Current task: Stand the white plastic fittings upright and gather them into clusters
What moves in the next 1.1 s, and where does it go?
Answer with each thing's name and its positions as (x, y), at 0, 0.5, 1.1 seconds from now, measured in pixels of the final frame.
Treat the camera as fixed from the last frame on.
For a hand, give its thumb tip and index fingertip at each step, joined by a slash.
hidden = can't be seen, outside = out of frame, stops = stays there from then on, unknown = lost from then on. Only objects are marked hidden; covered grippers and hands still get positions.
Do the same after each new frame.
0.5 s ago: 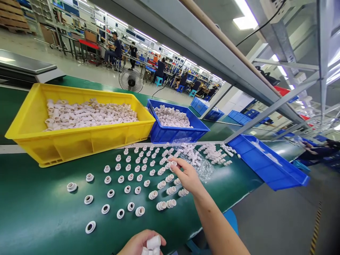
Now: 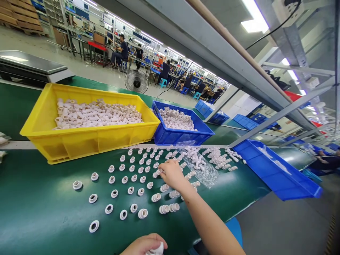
left hand: (160, 240)/(167, 248) (159, 230)/(167, 244) (157, 226)/(167, 252)
right hand: (162, 171)/(160, 171) (160, 174)/(159, 173) (163, 234)/(156, 232)

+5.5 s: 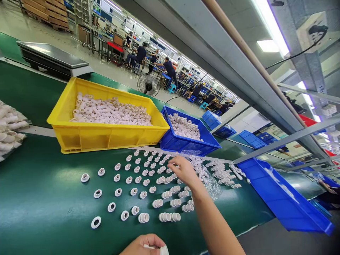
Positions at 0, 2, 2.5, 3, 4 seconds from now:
bunch of white plastic fittings: (161, 250) hidden hidden hidden outside
white plastic tube fitting: hidden (179, 151) (166, 158) (165, 160) (165, 162)
right hand: (170, 165)/(169, 166) (178, 148)/(176, 148) (169, 160)/(166, 157) (166, 161)/(165, 160) outside

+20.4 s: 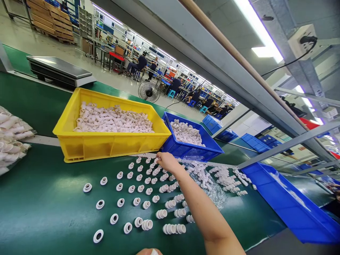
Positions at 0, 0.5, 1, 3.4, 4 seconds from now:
white plastic tube fitting: hidden hidden (153, 252) (150, 157) (151, 158)
right hand: (158, 160)/(156, 158) (156, 162)/(155, 161) (157, 163)/(156, 160) (151, 158)/(151, 155) outside

